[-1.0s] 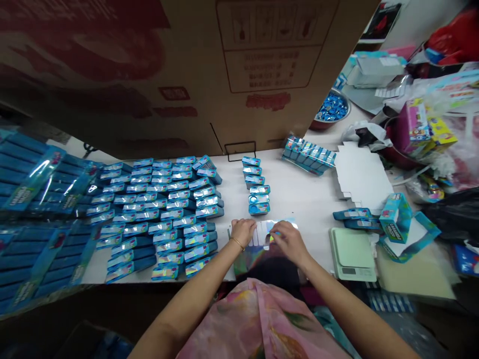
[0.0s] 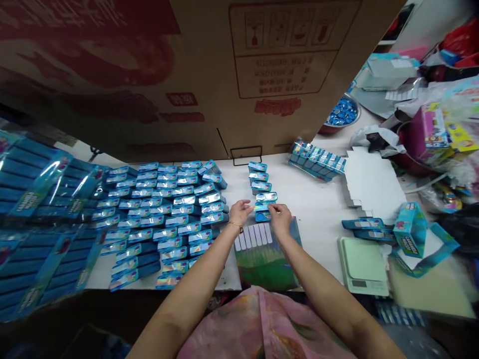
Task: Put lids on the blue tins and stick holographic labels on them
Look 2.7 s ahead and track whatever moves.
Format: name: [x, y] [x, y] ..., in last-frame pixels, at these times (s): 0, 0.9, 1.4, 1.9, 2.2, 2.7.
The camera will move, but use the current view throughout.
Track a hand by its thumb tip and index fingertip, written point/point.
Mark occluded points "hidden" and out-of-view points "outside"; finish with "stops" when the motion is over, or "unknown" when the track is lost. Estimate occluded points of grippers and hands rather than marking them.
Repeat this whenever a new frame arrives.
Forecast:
holographic label strip: hidden hidden [278, 237] [281, 243] [271, 227] [263, 215]
left hand: [255, 207]/[250, 201] [260, 227]/[257, 223] [265, 233]/[266, 236] [262, 233]/[263, 233] [258, 225]/[262, 224] [255, 219]/[251, 213]
right hand: [271, 205]/[269, 206] [289, 220]/[281, 214] [279, 233]/[273, 225] [285, 243]/[281, 243] [280, 229]/[280, 232] [272, 214]/[270, 216]

